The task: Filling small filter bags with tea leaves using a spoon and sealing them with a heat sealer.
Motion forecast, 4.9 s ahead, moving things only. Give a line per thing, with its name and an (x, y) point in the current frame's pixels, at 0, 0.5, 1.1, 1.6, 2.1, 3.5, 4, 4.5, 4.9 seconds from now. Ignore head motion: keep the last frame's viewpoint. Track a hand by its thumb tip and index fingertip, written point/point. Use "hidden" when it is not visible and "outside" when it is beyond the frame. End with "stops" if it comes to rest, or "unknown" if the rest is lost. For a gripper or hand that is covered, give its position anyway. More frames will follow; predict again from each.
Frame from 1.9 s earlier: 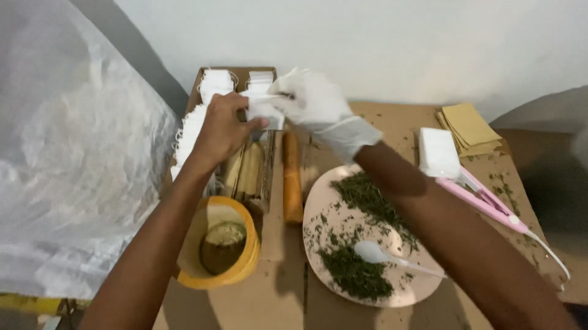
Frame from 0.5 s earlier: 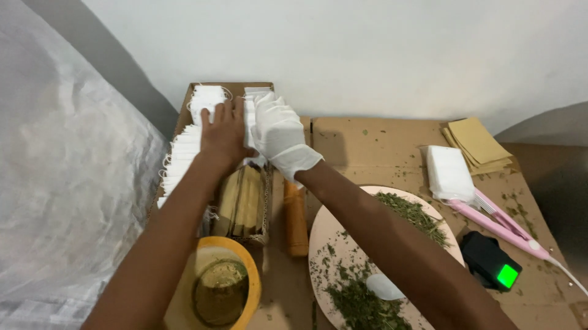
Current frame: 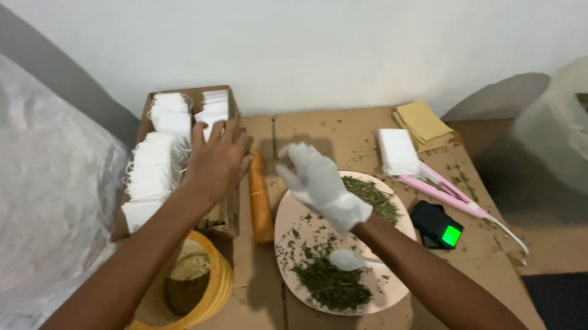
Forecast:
sealed white tea bag: (211, 124) (213, 139) stops
open white filter bag: (399, 150) (399, 150) (403, 154) (398, 154) (404, 169) (426, 180) (353, 229) (345, 254) (343, 255)
left hand: (248, 159)/(243, 141) (354, 214)/(348, 202) (409, 169)/(405, 169) (413, 170)/(413, 164) (412, 182)/(421, 164) (421, 174)/(423, 163) (377, 229)/(371, 211) (367, 251)/(366, 241) (367, 258)/(365, 234)
right hand: (278, 172)/(283, 160) (402, 218)/(396, 208) (428, 188)/(419, 183) (423, 180)/(432, 181) (417, 174)/(424, 175) (469, 190)/(465, 184) (388, 231)/(382, 230) (380, 258)/(372, 257) (372, 258)/(367, 257)

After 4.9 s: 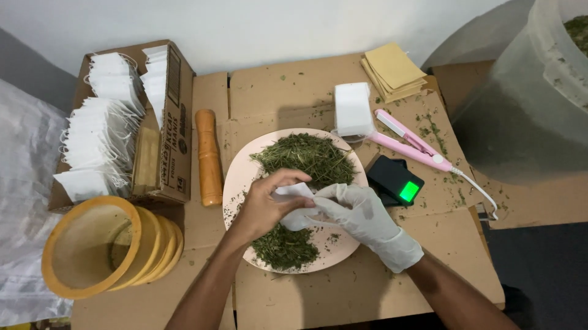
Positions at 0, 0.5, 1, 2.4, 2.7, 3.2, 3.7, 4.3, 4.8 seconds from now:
open white filter bag: (298, 204) (298, 204) (298, 203) (307, 191) (305, 190) (311, 197) (313, 205) (317, 206) (307, 190)
left hand: (311, 203)/(309, 179) (304, 192)/(309, 184) (303, 190)/(311, 182) (309, 188)/(314, 185) (305, 185)/(310, 183) (307, 189)/(315, 187) (316, 193)/(324, 192) (332, 235)/(331, 181) (317, 201)/(313, 169)
right hand: (316, 203)/(312, 202) (322, 191)/(318, 183) (312, 205)/(310, 196) (323, 205)/(317, 196) (314, 211)/(313, 183) (314, 217)/(301, 195) (306, 229)/(303, 200) (315, 213)/(309, 196) (319, 198)/(306, 178)

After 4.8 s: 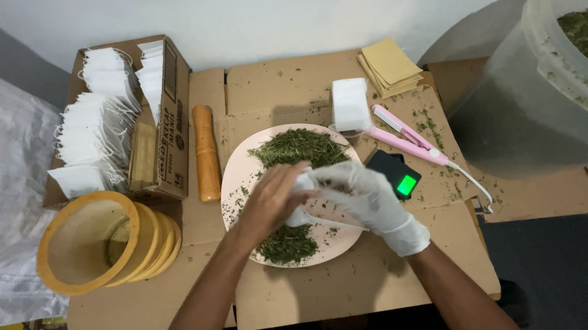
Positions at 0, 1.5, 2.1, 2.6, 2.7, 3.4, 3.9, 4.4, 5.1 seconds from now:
open white filter bag: (304, 183) (247, 184) (252, 186) (254, 186) (254, 187) (262, 190) (270, 189) (269, 190) (255, 183)
white plastic spoon: (316, 220) (296, 187) (318, 191) (303, 203) (305, 201) (320, 175) (284, 184) (276, 198) (303, 173)
left hand: (314, 194)/(310, 163) (255, 192)/(253, 160) (263, 196)/(256, 163) (264, 195)/(260, 165) (265, 196)/(260, 168) (277, 201)/(265, 168) (281, 202)/(270, 171) (282, 201)/(270, 167) (264, 188)/(253, 160)
right hand: (317, 191)/(304, 171) (319, 209)/(313, 182) (334, 171)/(334, 174) (315, 187)/(315, 196) (320, 182)/(321, 198) (342, 152)/(337, 162) (304, 165)/(303, 171) (297, 198)/(297, 190) (322, 159)/(323, 164)

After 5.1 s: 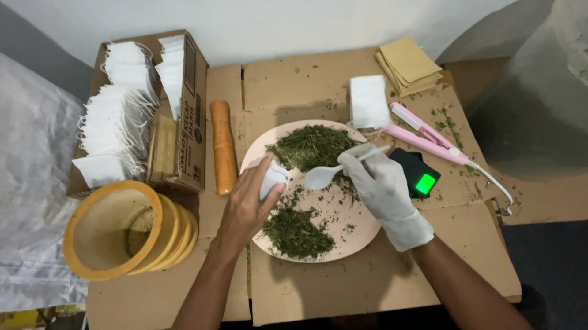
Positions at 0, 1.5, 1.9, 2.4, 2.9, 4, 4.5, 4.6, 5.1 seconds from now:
open white filter bag: (273, 179) (282, 180) (288, 183) (289, 186) (291, 187) (273, 178) stops
white plastic spoon: (337, 168) (347, 164) (341, 163) (333, 167) (326, 175) (307, 188) (323, 190) (327, 184) (318, 153)
left hand: (282, 184)/(272, 156) (289, 192)/(281, 159) (295, 196)/(290, 164) (304, 202)/(291, 165) (301, 198)/(292, 166) (280, 184)/(271, 155) (284, 187)/(273, 157) (284, 187)/(271, 157) (288, 189)/(277, 157)
right hand: (343, 156)/(343, 161) (361, 147)/(357, 153) (355, 148)/(351, 155) (347, 152)/(343, 159) (330, 166)/(330, 172) (316, 176)/(314, 185) (331, 167)/(328, 182) (338, 161)/(335, 172) (331, 137)/(327, 145)

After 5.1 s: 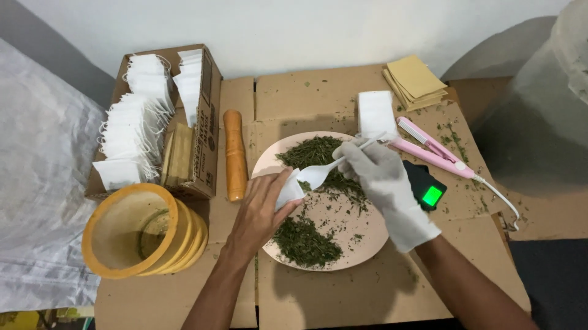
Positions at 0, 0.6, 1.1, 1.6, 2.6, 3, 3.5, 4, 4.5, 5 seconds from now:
open white filter bag: (289, 189) (285, 185) (280, 183) (280, 183) (278, 184) (283, 187) (285, 190) (292, 193) (290, 188) (280, 183)
white plastic spoon: (331, 166) (341, 164) (313, 203) (319, 224) (318, 223) (348, 210) (341, 201) (346, 171) (313, 181) (328, 184)
left hand: (300, 199)/(291, 169) (294, 195)/(284, 167) (289, 191)/(280, 166) (290, 190)/(280, 165) (288, 190)/(278, 166) (292, 196)/(281, 171) (291, 198)/(288, 173) (296, 202)/(295, 177) (297, 197)/(287, 168) (287, 192)/(276, 162)
right hand: (343, 151)/(339, 159) (350, 146)/(345, 155) (324, 187)/(319, 194) (327, 204)/(324, 212) (325, 206)/(319, 214) (349, 186)/(347, 198) (351, 175)/(348, 187) (368, 149)/(356, 158) (318, 176)/(319, 167) (336, 169)/(334, 173)

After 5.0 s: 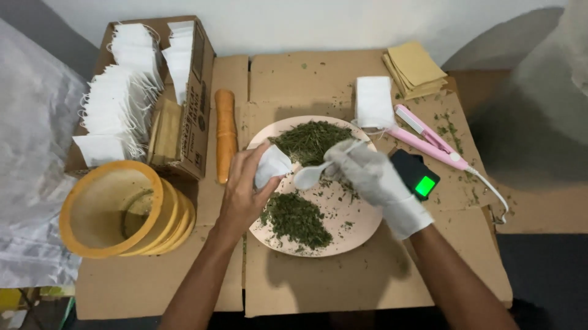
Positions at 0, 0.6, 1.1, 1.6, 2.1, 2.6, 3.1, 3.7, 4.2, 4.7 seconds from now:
open white filter bag: (272, 166) (278, 170) (282, 170) (287, 174) (279, 171) (271, 165) (273, 170) (285, 171) (275, 168) (279, 168)
white plastic spoon: (322, 168) (320, 182) (345, 161) (329, 159) (324, 154) (305, 185) (331, 174) (322, 153) (334, 146) (323, 180)
left hand: (279, 175)/(267, 144) (283, 181)/(276, 149) (290, 182)/(282, 152) (293, 184)/(291, 156) (288, 179)/(281, 151) (278, 170)/(271, 145) (281, 174)/(274, 151) (294, 181)/(287, 153) (282, 177)/(273, 149) (287, 175)/(277, 148)
right hand: (330, 152)/(327, 157) (331, 161)/(328, 169) (363, 139)/(357, 145) (343, 146)/(337, 155) (337, 153)/(336, 147) (313, 171)/(313, 176) (349, 156)/(345, 163) (330, 137)/(325, 144) (345, 134)/(343, 144) (332, 157)/(329, 168)

